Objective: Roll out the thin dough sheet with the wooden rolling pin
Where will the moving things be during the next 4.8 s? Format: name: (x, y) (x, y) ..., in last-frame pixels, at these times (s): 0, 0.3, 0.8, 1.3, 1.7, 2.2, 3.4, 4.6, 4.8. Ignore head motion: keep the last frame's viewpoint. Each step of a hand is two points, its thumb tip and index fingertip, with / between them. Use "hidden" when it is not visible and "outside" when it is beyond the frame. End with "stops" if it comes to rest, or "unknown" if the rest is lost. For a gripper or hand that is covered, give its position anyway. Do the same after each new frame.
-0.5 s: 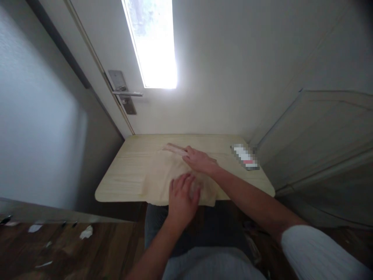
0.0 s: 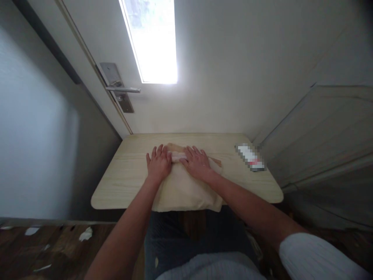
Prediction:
wooden rolling pin: (178, 157) (177, 155) (179, 151) (177, 155) (178, 154) (178, 151) (196, 161) (198, 158) (197, 163)
left hand: (170, 155)/(168, 147) (170, 147)/(169, 142) (171, 140)/(170, 137) (171, 149)/(170, 144) (170, 145)/(170, 141) (171, 143)/(170, 138) (191, 159)/(188, 150) (193, 153)/(191, 146) (192, 164)/(188, 154)
right hand: (182, 160)/(184, 149) (181, 150)/(183, 143) (182, 144)/(183, 138) (182, 152)/(186, 144) (182, 146)/(185, 141) (182, 144)/(185, 139) (203, 162)/(206, 154) (205, 156)/(207, 150) (202, 168)/(206, 157)

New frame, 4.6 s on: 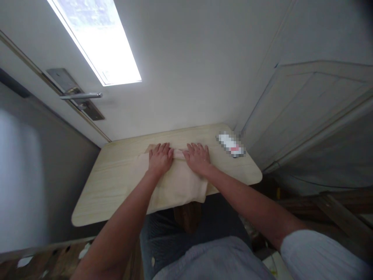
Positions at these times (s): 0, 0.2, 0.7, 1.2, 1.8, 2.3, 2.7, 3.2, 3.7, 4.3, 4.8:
thin dough sheet: (172, 180) (171, 180) (168, 180) (166, 179) (169, 179) (167, 179) (167, 180) (168, 178) (164, 182) (164, 181) (167, 176)
wooden rolling pin: (179, 155) (177, 161) (169, 173) (160, 168) (156, 159) (154, 155) (154, 155) (159, 164) (167, 175) (182, 155) (184, 171)
left hand: (172, 151)/(170, 144) (172, 163)/(168, 153) (165, 179)/(159, 176) (158, 171)/(151, 161) (147, 153)/(146, 148) (142, 147)/(143, 144) (142, 147)/(143, 145) (153, 162)/(150, 155) (164, 193)/(154, 179) (168, 189)/(151, 183) (164, 163)/(160, 154)
right hand: (185, 152)/(188, 145) (182, 164)/(186, 152) (177, 173)/(179, 161) (161, 158)/(165, 148) (151, 145)/(156, 138) (148, 136)/(156, 137) (148, 136)/(156, 137) (156, 153)/(163, 144) (173, 174)/(174, 165) (189, 161)/(192, 158) (190, 182)/(193, 182)

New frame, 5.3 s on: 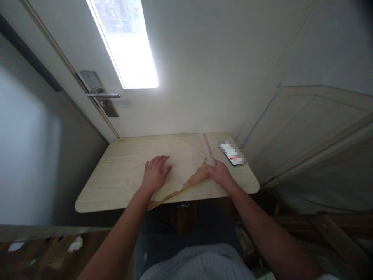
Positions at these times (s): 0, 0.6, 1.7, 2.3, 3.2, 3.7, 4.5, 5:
thin dough sheet: (174, 166) (163, 169) (166, 168) (161, 166) (166, 159) (178, 184) (177, 179) (174, 179)
wooden rolling pin: (209, 152) (208, 143) (209, 147) (202, 130) (227, 116) (234, 178) (220, 158) (207, 151)
left hand: (168, 166)/(167, 159) (135, 199)/(131, 194) (136, 196)/(131, 188) (135, 192)/(137, 184) (119, 171)/(119, 168) (139, 208)/(141, 201) (132, 192)/(130, 178) (127, 187)/(128, 178)
right hand: (204, 166)/(207, 166) (200, 151)/(203, 152) (201, 156)/(204, 155) (192, 141)/(195, 139) (206, 132)/(215, 132) (220, 186)/(228, 185) (211, 164)/(213, 163) (206, 159)/(209, 159)

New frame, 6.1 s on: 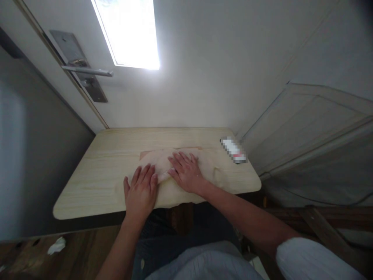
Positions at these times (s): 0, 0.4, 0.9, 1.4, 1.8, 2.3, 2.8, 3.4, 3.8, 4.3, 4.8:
wooden rolling pin: (163, 176) (159, 171) (160, 170) (165, 175) (160, 167) (154, 161) (164, 168) (157, 164) (151, 162) (146, 161) (144, 160)
left hand: (157, 177)/(156, 166) (151, 168)/(150, 158) (152, 168)/(150, 160) (157, 180)/(153, 169) (160, 172)/(154, 161) (148, 160)/(144, 153) (167, 181)/(160, 167) (158, 171)/(148, 161) (144, 163)/(138, 157) (133, 158)/(133, 155) (130, 157)/(132, 155)
right hand: (170, 171)/(170, 159) (163, 159)/(163, 149) (164, 158)/(164, 148) (171, 167)/(173, 153) (159, 154)/(158, 145) (146, 145)/(148, 136) (165, 158)/(165, 148) (155, 149)/(156, 141) (142, 144)/(143, 137) (133, 138)/(139, 135) (130, 136)/(139, 136)

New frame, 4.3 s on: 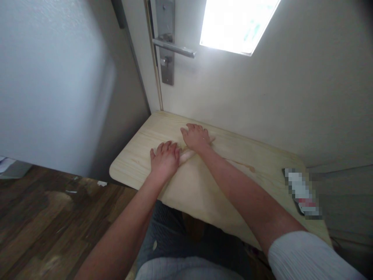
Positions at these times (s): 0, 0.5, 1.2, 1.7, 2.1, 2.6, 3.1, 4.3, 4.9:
thin dough sheet: (201, 180) (200, 181) (210, 189) (214, 191) (212, 189) (211, 187) (213, 186) (221, 191) (219, 191)
wooden rolling pin: (186, 156) (184, 154) (204, 168) (221, 179) (220, 167) (218, 159) (220, 163) (244, 186) (248, 170)
left hand: (178, 149)/(177, 145) (175, 147)/(176, 145) (201, 178)/(200, 167) (211, 181)/(211, 168) (217, 159)/(213, 147) (217, 142)/(214, 137) (219, 150)/(216, 143) (248, 179)/(246, 163) (255, 153)/(248, 145)
right hand: (183, 128)/(188, 126) (181, 125)/(187, 126) (213, 158)/(212, 152) (236, 184)/(236, 174) (233, 162)/(237, 152) (229, 145)/(233, 140) (230, 153)/(235, 145) (253, 186)/(260, 176) (269, 158)/(266, 158)

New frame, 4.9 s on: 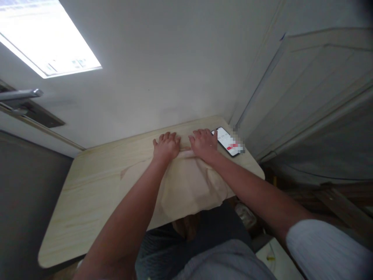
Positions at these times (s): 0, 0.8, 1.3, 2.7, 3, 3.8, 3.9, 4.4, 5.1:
thin dough sheet: (174, 187) (173, 189) (166, 195) (169, 190) (169, 189) (165, 193) (164, 194) (164, 197) (158, 193)
wooden rolling pin: (186, 154) (186, 159) (190, 182) (159, 165) (158, 160) (162, 173) (164, 178) (155, 193) (133, 184)
left hand: (180, 139)/(177, 134) (179, 147)/(175, 140) (184, 192)/(178, 178) (147, 153)/(147, 147) (145, 147)/(145, 146) (155, 171)/(154, 161) (159, 181)/(157, 168) (150, 207)/(148, 196) (123, 189)/(120, 177)
right hand: (191, 136)/(194, 135) (189, 145)/(193, 137) (197, 188)/(200, 170) (158, 146)/(164, 137) (157, 140)/(164, 134) (165, 163)/(169, 150) (167, 172)/(171, 157) (164, 194)/(166, 175) (128, 169)/(134, 156)

